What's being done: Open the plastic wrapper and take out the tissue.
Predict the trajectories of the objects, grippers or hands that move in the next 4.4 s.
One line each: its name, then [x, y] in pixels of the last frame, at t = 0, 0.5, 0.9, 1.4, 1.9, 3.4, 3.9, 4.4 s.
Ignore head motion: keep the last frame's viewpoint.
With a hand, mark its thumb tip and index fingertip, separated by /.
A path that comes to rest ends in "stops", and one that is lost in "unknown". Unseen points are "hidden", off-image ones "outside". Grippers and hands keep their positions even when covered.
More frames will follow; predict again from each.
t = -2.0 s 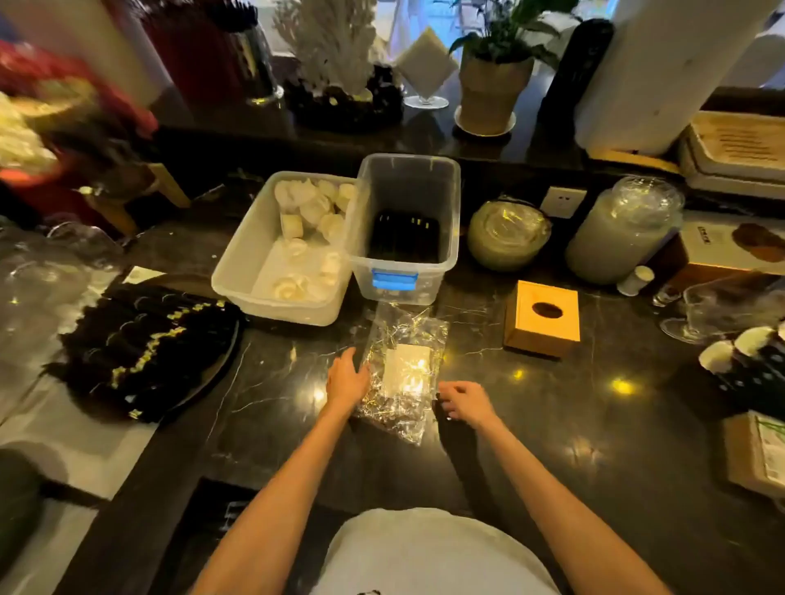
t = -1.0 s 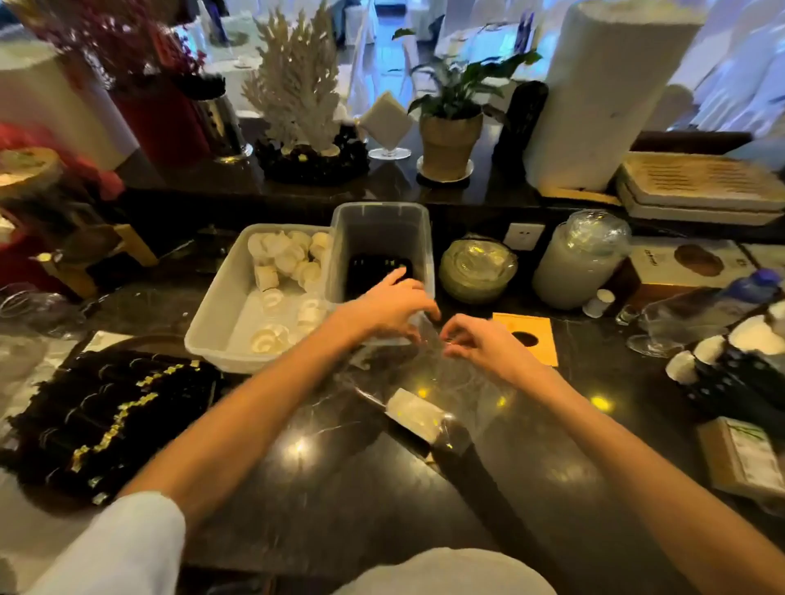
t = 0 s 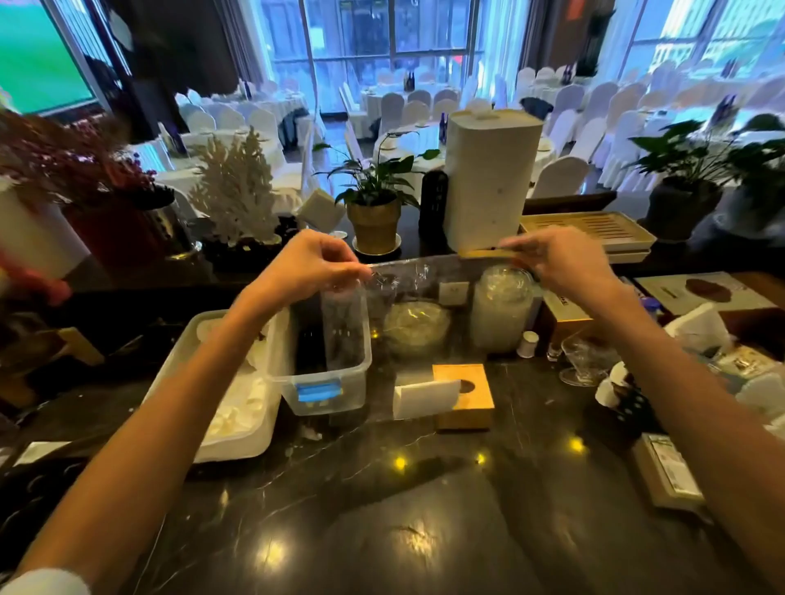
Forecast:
clear plastic wrapper: [432, 334] [412, 321] [439, 309] [413, 287] [410, 242] [402, 240] [396, 231] [390, 232]
stack of white tissues: [426, 399] [416, 396] [439, 371] [388, 355] [370, 309] [368, 301] [378, 304] [398, 284]
left hand: [371, 271]/[363, 274] [460, 257]/[446, 266] [372, 247]/[380, 242] [336, 205]/[342, 204] [321, 147]/[329, 150] [360, 154]/[372, 131] [312, 136]/[321, 110] [311, 172]/[297, 136]
right hand: [509, 258]/[502, 246] [414, 253]/[413, 262] [464, 229]/[452, 240] [503, 208]/[488, 201] [523, 134]/[502, 122] [362, 123]/[375, 112] [481, 135]/[564, 83] [412, 172]/[436, 90]

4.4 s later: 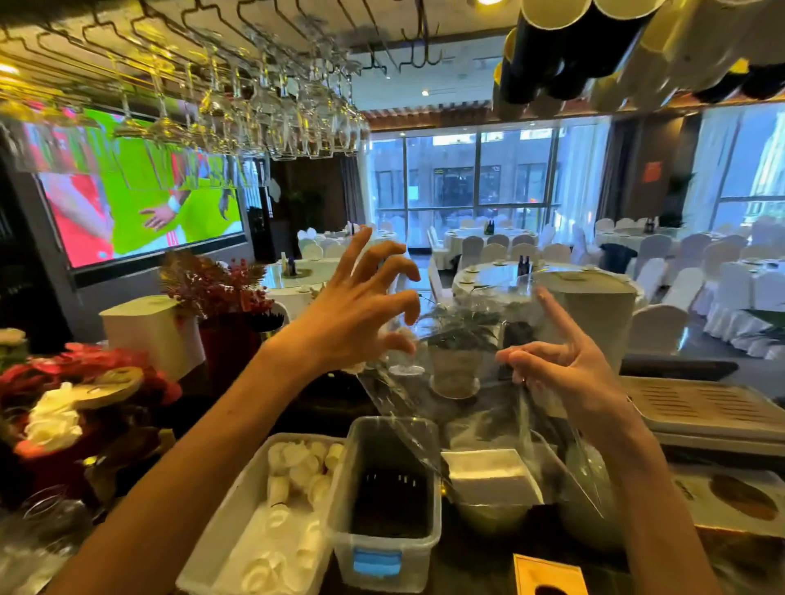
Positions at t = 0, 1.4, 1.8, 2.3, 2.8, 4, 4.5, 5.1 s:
clear plastic wrapper: [485, 417] [518, 469] [513, 503] outside outside outside outside outside
stack of white tissues: [491, 476] [537, 579] outside outside outside outside outside outside
left hand: [415, 353]/[407, 322] [607, 335]/[606, 295] [506, 372]/[504, 382] [520, 593]/[513, 589] [497, 564]/[493, 563] outside outside outside
right hand: [511, 363]/[534, 289] [548, 414]/[591, 325] [600, 463]/[619, 389] outside outside/[518, 577] outside unknown

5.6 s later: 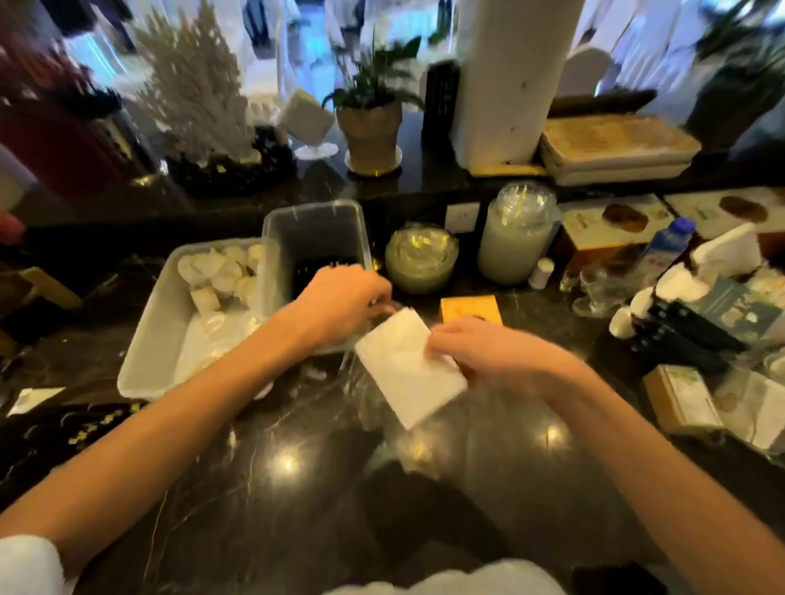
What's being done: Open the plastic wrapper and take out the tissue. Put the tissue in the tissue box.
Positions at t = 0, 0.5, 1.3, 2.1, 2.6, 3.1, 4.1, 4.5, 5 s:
clear plastic wrapper: [399, 386] [396, 360] [402, 448] [336, 446] [339, 456] stops
stack of white tissues: [408, 367] [493, 353] [550, 424] [551, 430] [557, 435] stops
wooden tissue box: [471, 312] [471, 312] [471, 312] [471, 312] [471, 312] [494, 276] [489, 445] [487, 451] [480, 453]
left hand: [395, 304]/[386, 300] [372, 311]/[366, 308] [358, 584]/[396, 520] [373, 497]/[350, 463] [408, 401]/[406, 379] [449, 318]/[456, 322] [445, 457]/[439, 440] stops
right hand: [420, 343]/[418, 359] [501, 312]/[466, 326] [555, 411]/[555, 413] [543, 454]/[557, 424] [529, 378]/[543, 358] [498, 309]/[483, 320] [499, 438]/[489, 430] [486, 461]/[507, 412] [496, 493]/[481, 435]

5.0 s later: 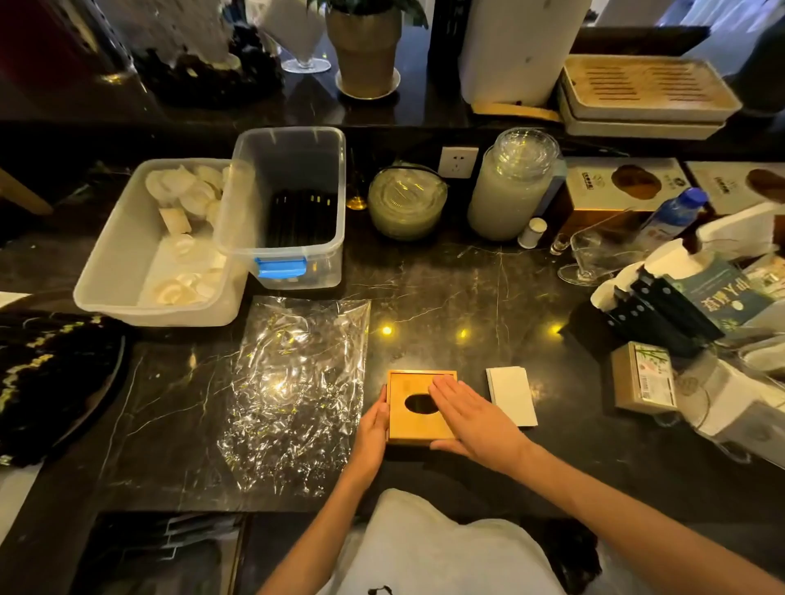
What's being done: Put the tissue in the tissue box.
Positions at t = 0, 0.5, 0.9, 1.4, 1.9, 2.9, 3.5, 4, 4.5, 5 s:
stack of white tissues: [512, 395] [512, 395] [512, 395] [514, 396] [531, 392] [550, 407] [478, 387] [420, 403] [420, 424] [407, 420]
left hand: [387, 405]/[389, 389] [390, 404]/[392, 387] [454, 377]/[475, 362] [504, 397]/[494, 379] [525, 409]/[512, 371] [529, 390]/[525, 384] [389, 382]/[379, 362] [394, 414]/[399, 377] [390, 423]/[402, 380] [390, 419]/[395, 380]
right hand: [431, 444]/[431, 389] [437, 338]/[434, 329] [535, 351]/[527, 350] [523, 398]/[522, 391] [548, 400]/[532, 376] [566, 409]/[553, 394] [485, 402]/[463, 387] [440, 407]/[415, 378] [417, 417]/[417, 415] [403, 426]/[411, 401]

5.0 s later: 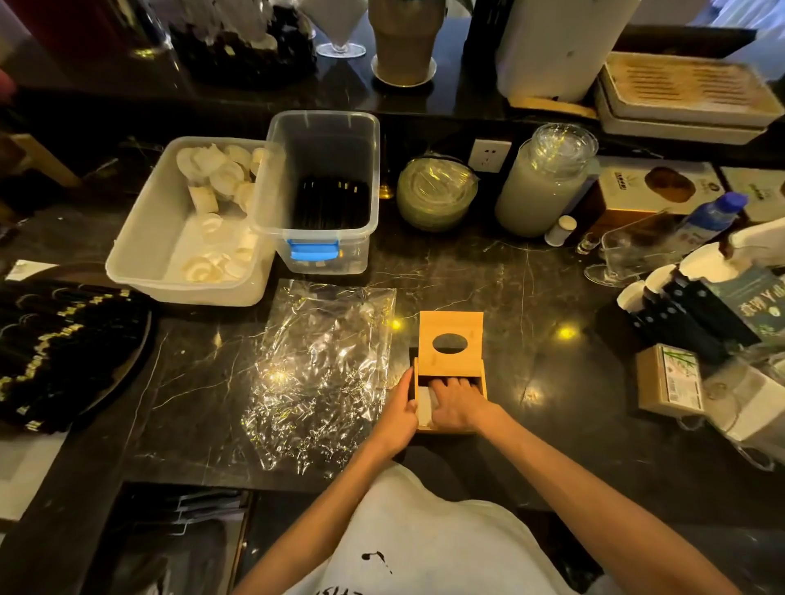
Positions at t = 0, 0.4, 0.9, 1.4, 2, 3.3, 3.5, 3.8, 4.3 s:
stack of white tissues: [432, 409] [431, 409] [447, 408] [452, 406] [452, 406] [456, 385] hidden hidden hidden
wooden tissue box: [450, 389] [450, 388] [447, 390] [452, 392] [457, 389] [454, 382] [459, 309] [456, 236] [453, 241]
left hand: [416, 406]/[422, 367] [414, 406]/[425, 365] [428, 411]/[427, 391] [428, 389]/[422, 381] [420, 369]/[417, 355] [436, 408]/[420, 362] [437, 335]/[433, 293] [441, 254]/[434, 231] [438, 254]/[423, 230]
right hand: [428, 414]/[435, 390] [428, 411]/[432, 390] [464, 403]/[464, 384] [484, 385]/[485, 361] [501, 365]/[490, 355] [475, 407]/[483, 369] [480, 333]/[485, 299] [477, 253]/[475, 230] [470, 251]/[476, 235]

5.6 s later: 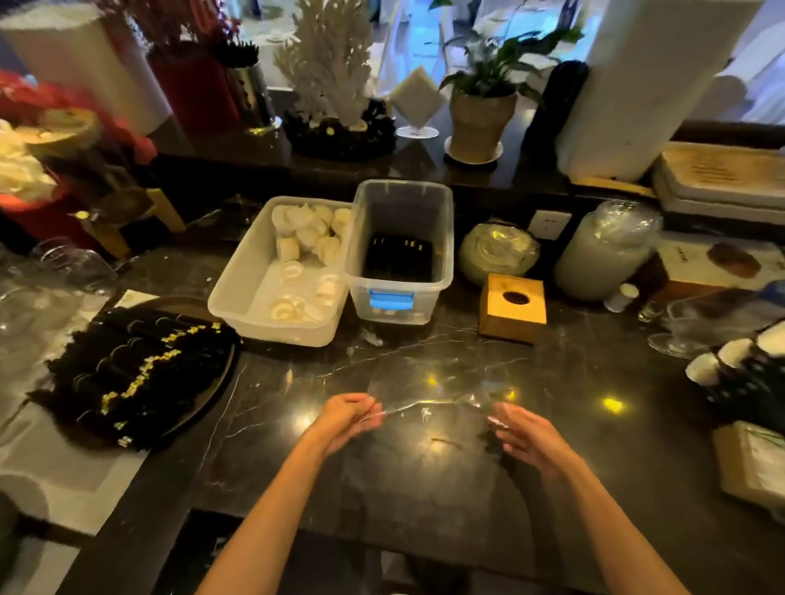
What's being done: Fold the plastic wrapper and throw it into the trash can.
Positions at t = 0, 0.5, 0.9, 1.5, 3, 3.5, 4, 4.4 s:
clear plastic wrapper: [435, 411] [582, 129] outside outside [617, 187] [604, 208] [614, 251] [619, 207]
left hand: [372, 405]/[373, 401] [466, 87]/[475, 51] outside outside [572, 87]/[597, 73] [537, 160]/[558, 152] [497, 172]/[570, 124] [460, 146]/[525, 136]
right hand: [504, 409]/[496, 407] outside unknown

